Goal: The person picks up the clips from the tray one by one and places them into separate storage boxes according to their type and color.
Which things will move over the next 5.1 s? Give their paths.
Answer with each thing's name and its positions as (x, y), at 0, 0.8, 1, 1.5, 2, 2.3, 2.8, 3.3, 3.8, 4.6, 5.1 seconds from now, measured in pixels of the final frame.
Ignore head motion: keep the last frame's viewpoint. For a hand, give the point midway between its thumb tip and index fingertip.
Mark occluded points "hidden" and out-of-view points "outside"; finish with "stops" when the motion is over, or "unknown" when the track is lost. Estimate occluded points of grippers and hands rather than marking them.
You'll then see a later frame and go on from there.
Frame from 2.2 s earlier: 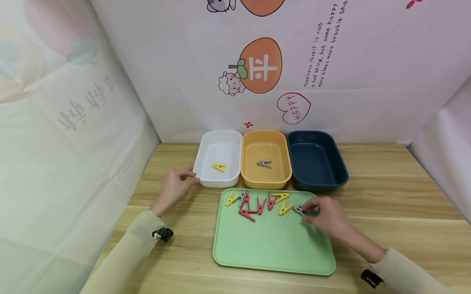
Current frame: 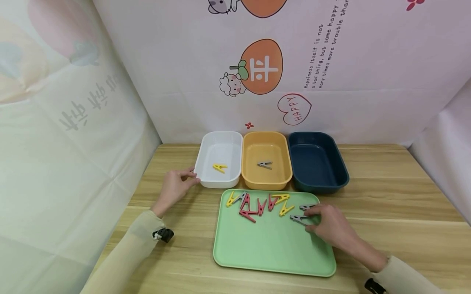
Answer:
gray clothespin: (299, 219) (301, 219) (301, 219) (301, 219) (301, 212) (302, 207) (303, 195) (304, 186) (302, 176) (292, 161) (283, 158)
right hand: (309, 223) (312, 223) (312, 223) (312, 221) (313, 215) (314, 210) (316, 199) (317, 188) (315, 177) (305, 163) (295, 159)

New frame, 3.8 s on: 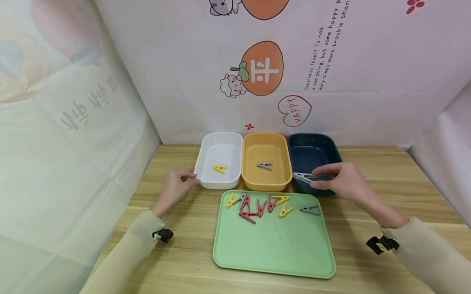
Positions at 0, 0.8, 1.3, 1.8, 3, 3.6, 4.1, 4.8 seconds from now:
gray clothespin: (302, 177) (293, 163) (284, 159) (275, 160) (265, 163) (264, 166) (267, 172) (267, 172)
right hand: (315, 179) (305, 164) (295, 160) (286, 160) (274, 162) (272, 165) (274, 164) (279, 172)

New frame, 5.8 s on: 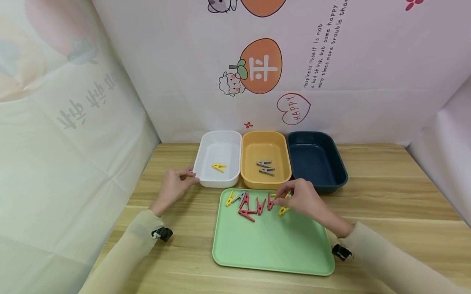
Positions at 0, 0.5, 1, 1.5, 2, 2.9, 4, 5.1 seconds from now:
red clothespin: (270, 203) (270, 203) (270, 201) (269, 201) (268, 201) (278, 222) (289, 227) (289, 221)
right hand: (281, 200) (276, 206) (274, 207) (274, 210) (275, 207) (287, 224) (298, 227) (298, 223)

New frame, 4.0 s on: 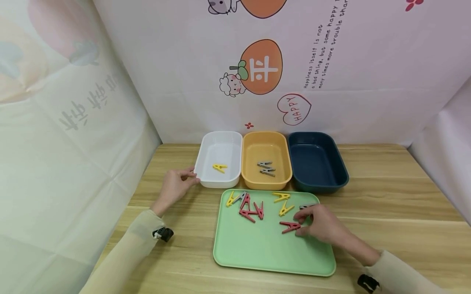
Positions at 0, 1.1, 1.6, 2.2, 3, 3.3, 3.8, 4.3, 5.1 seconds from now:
red clothespin: (290, 227) (289, 221) (292, 212) (300, 197) (315, 172) (318, 166) (318, 157) (312, 153) (310, 159)
right hand: (298, 228) (298, 223) (302, 212) (310, 199) (326, 173) (329, 166) (327, 156) (322, 154) (319, 160)

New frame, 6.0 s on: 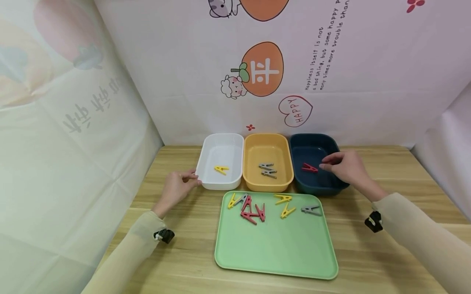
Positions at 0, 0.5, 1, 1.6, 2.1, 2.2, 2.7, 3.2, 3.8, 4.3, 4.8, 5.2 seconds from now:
right hand: (326, 164) (326, 176) (319, 192) (313, 203) (308, 212) (308, 214) (306, 218) (308, 215) (299, 214) (294, 212) stops

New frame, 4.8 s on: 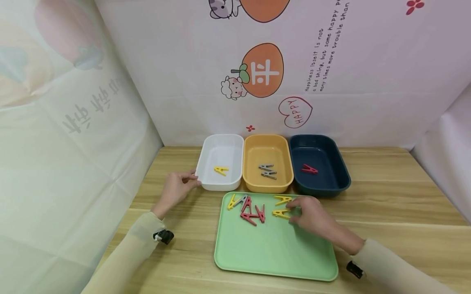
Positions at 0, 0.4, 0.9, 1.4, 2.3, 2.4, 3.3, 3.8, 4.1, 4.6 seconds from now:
yellow clothespin: (281, 213) (282, 214) (285, 216) (287, 218) (284, 211) (285, 209) (285, 201) (283, 197) (281, 193) (274, 182)
right hand: (292, 215) (293, 217) (298, 220) (298, 221) (298, 212) (298, 211) (301, 202) (299, 197) (296, 193) (288, 184)

